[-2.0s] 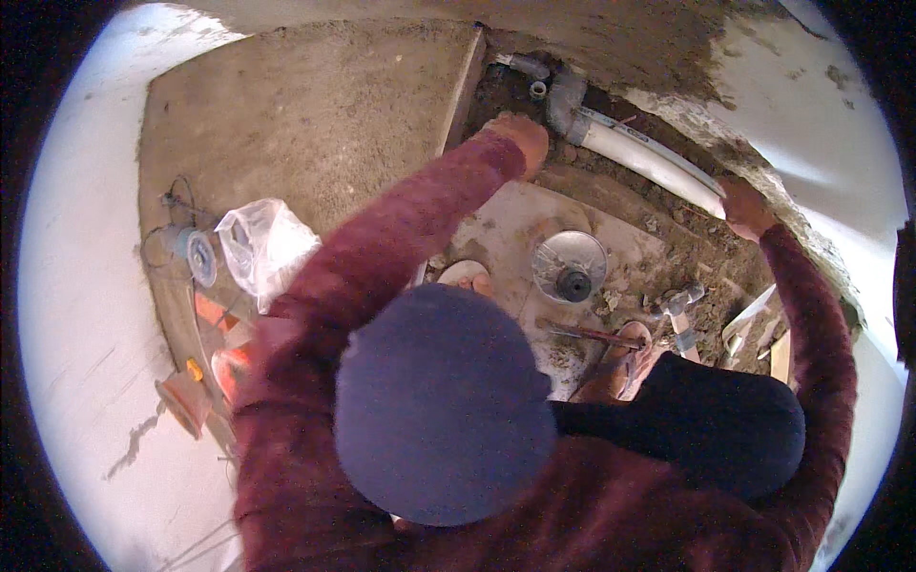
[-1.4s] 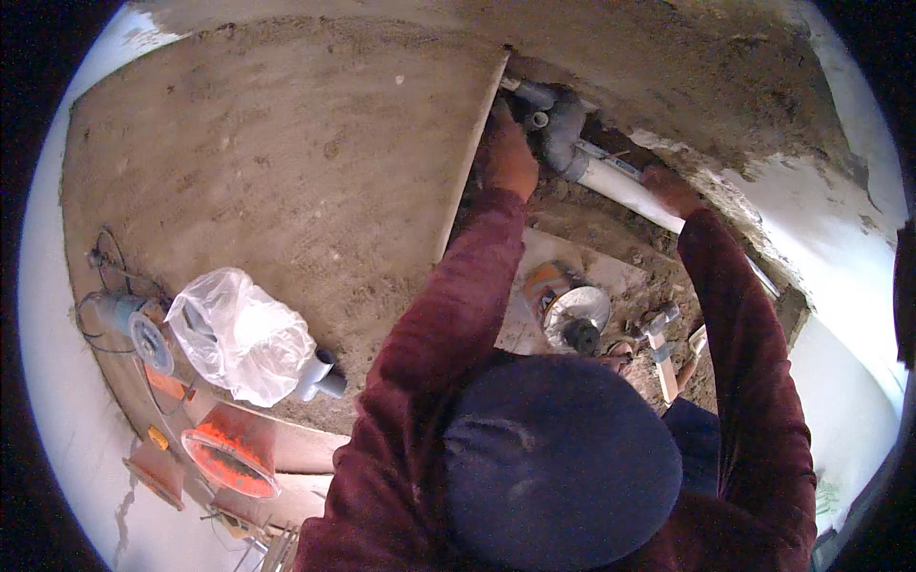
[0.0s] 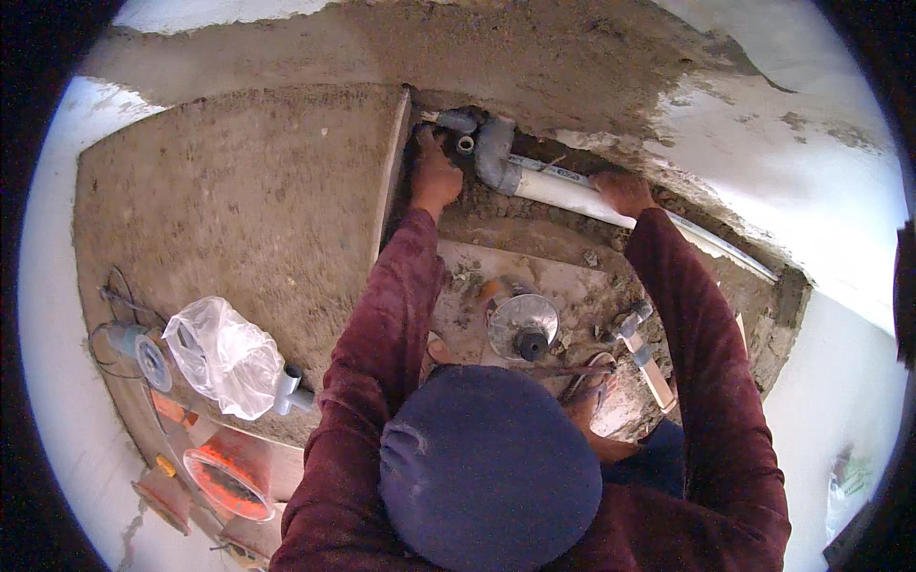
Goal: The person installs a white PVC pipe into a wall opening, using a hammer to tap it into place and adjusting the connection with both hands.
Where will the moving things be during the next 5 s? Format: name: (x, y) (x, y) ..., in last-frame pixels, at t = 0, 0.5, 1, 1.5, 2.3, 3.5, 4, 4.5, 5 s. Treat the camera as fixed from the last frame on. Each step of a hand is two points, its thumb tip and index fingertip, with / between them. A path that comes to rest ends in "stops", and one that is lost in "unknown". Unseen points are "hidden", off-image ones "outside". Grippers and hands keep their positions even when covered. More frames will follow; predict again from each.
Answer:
red steel chisel: (570, 370) (570, 370) (570, 370) (570, 370) (570, 370) (570, 370) (580, 408) (495, 209) (389, 168)
left hand: (453, 165)/(429, 128) (449, 169)/(436, 127) (465, 186)/(442, 157) (487, 200)/(487, 182) (452, 169)/(448, 164) (463, 207)/(446, 187) (545, 396)/(561, 354) (502, 243)/(505, 201) (425, 161)/(420, 154)
right hand: (600, 182)/(598, 176) (601, 191)/(595, 180) (609, 188)/(608, 182) (629, 213)/(634, 204) (583, 256)/(574, 239) (578, 369)/(573, 348) (631, 416)/(616, 398) (651, 325)/(634, 284) (629, 361)/(641, 338)

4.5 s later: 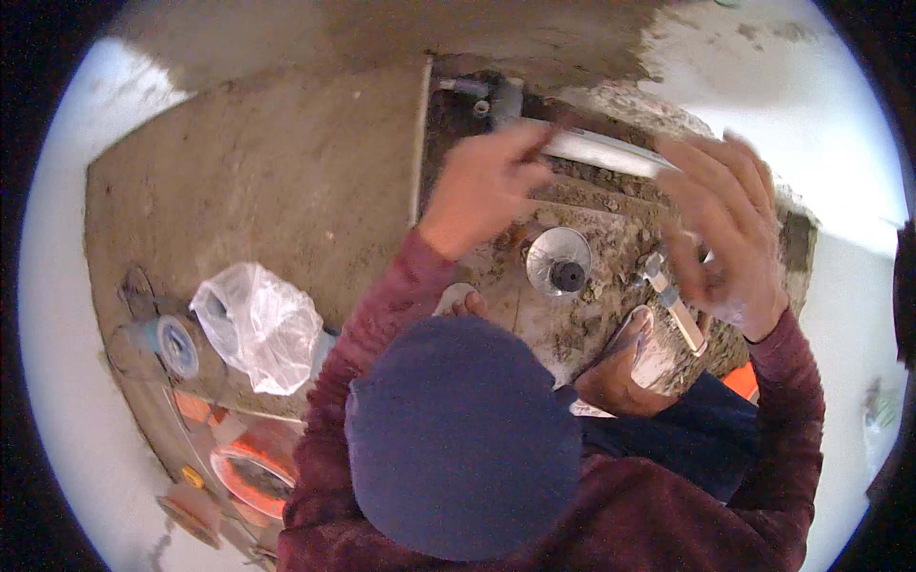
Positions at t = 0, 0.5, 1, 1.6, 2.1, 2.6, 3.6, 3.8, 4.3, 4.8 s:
hammer with wooden handle: (668, 297) (663, 293) (645, 195) (512, 108) (525, 87) (509, 119) (650, 267) stops
red steel chisel: (535, 147) (422, 134) (425, 131) (443, 128) (458, 125) hidden hidden hidden hidden hidden
left hand: (547, 171)/(546, 134) (461, 120)/(456, 114) (455, 117)/(455, 115) (467, 120)/(462, 109) (473, 119)/(465, 107) (470, 133)/(464, 115) (430, 130)/(424, 127) (424, 123)/(420, 122) (436, 146)/(433, 143) (431, 142)/(426, 141)
right hand: (689, 219)/(670, 171) (663, 314)/(672, 291) (654, 237)/(650, 201) (525, 131)/(537, 109) (537, 120)/(547, 99) (515, 146)/(524, 124) (652, 281)/(654, 265) (649, 279)/(650, 264) (653, 276)/(657, 264) (652, 272)/(652, 255)

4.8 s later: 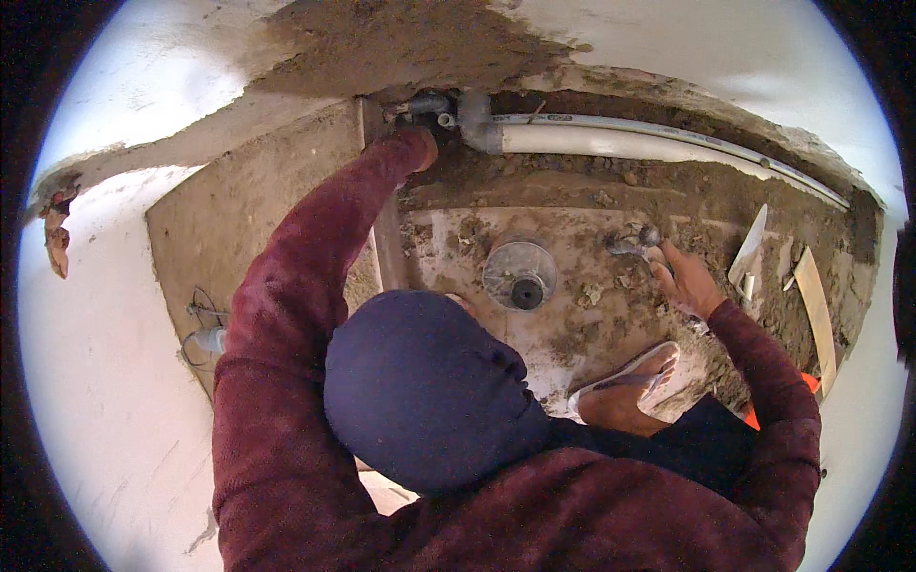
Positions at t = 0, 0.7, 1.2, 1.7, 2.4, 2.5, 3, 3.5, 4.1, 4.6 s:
hammer with wooden handle: (651, 256) (628, 243) (497, 166) (478, 176) (462, 170) (467, 212) (567, 223) (623, 240) (611, 241) (640, 271)
red steel chisel: hidden (433, 190) (493, 136) (491, 164) (479, 168) (476, 169) hidden hidden hidden (476, 216)
left hand: (418, 155)/(416, 154) (437, 168)/(432, 164) (464, 128)/(481, 124) (466, 140)/(480, 143) (466, 148)/(478, 149) (464, 150)/(476, 152) (461, 177)/(458, 171) (458, 195)/(457, 169) (483, 182)/(476, 175) (485, 205)/(481, 198)
right hand: (656, 266)/(659, 245) (632, 251)/(639, 235) (547, 203)/(550, 170) (526, 194)/(519, 163) (512, 197)/(514, 176) (500, 206)/(499, 184) (589, 241)/(592, 217) (631, 257)/(637, 234) (628, 258)/(636, 243) (653, 286)/(657, 265)

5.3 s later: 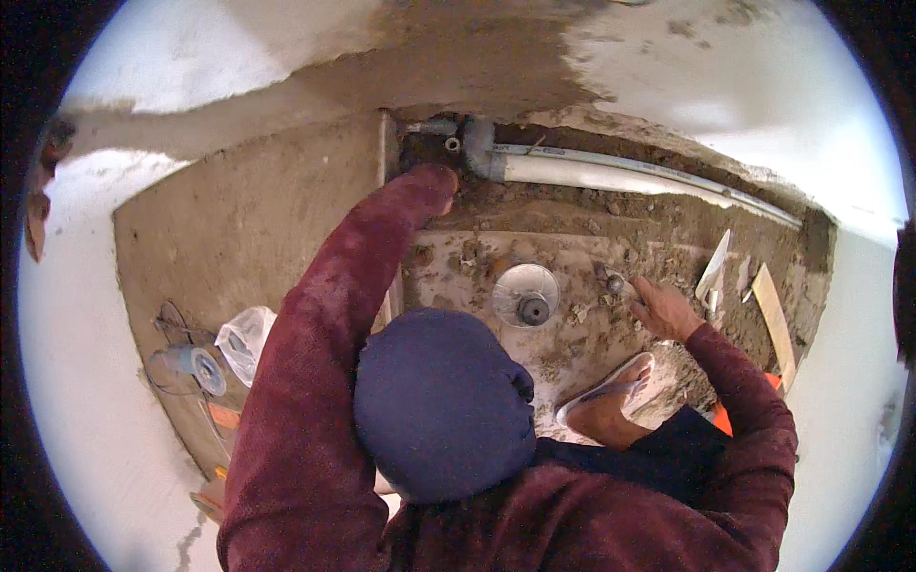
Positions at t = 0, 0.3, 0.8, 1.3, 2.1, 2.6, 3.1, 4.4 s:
hammer with wooden handle: (627, 290) (628, 296) (625, 291) (621, 293) (641, 310) (634, 333) stops
left hand: (445, 194)/(441, 192) (443, 194)/(437, 187) (433, 219)/(426, 217) (419, 185)/(414, 184) (451, 226)/(451, 220) (279, 258)/(276, 258) (289, 258)/(288, 260) (283, 258)/(281, 257)
right hand: (633, 305)/(638, 288) (625, 309)/(633, 293) (627, 306)/(633, 289) (624, 307)/(631, 292) (638, 322)/(642, 294) (485, 216)/(455, 184) (474, 198)/(467, 181) (461, 190)/(460, 177)

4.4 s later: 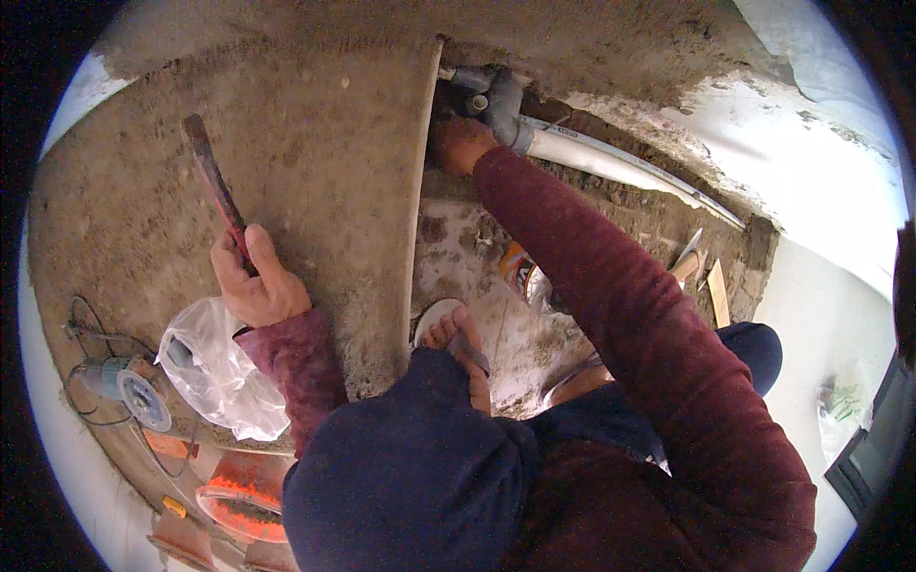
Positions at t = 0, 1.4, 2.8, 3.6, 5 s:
red steel chisel: (220, 194) (485, 158) (513, 162) hidden (686, 264)
left hand: (253, 223)/(243, 222) (475, 158)/(491, 154) (513, 150)/(499, 134) (500, 139)/(481, 125) (426, 132)/(413, 110)
right hand: (450, 153)/(447, 138) (492, 185)/(489, 177) (513, 182)/(493, 170) (481, 158)/(481, 153) (708, 294)/(699, 268)

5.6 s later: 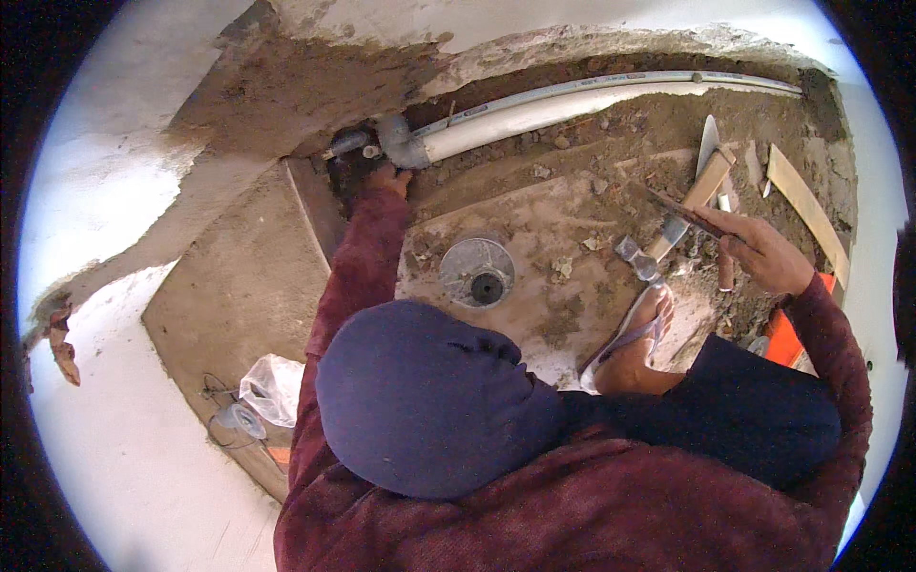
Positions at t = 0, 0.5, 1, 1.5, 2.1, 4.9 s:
hammer with wooden handle: (676, 229) (676, 229) (676, 229) (676, 229) (676, 229) (545, 209)
red steel chisel: (690, 217) (688, 227) (698, 232) (625, 257) hidden hidden
left hand: (405, 176)/(390, 164) (431, 182)/(426, 174) (401, 186)/(389, 175) (417, 179)/(407, 165) (457, 185)/(451, 187) (410, 165)/(418, 151)
right hand: (730, 251)/(700, 213) (730, 257)/(706, 230) (736, 262)/(712, 232) (670, 280)/(642, 246) (525, 301)/(464, 270) (566, 258)/(565, 212)

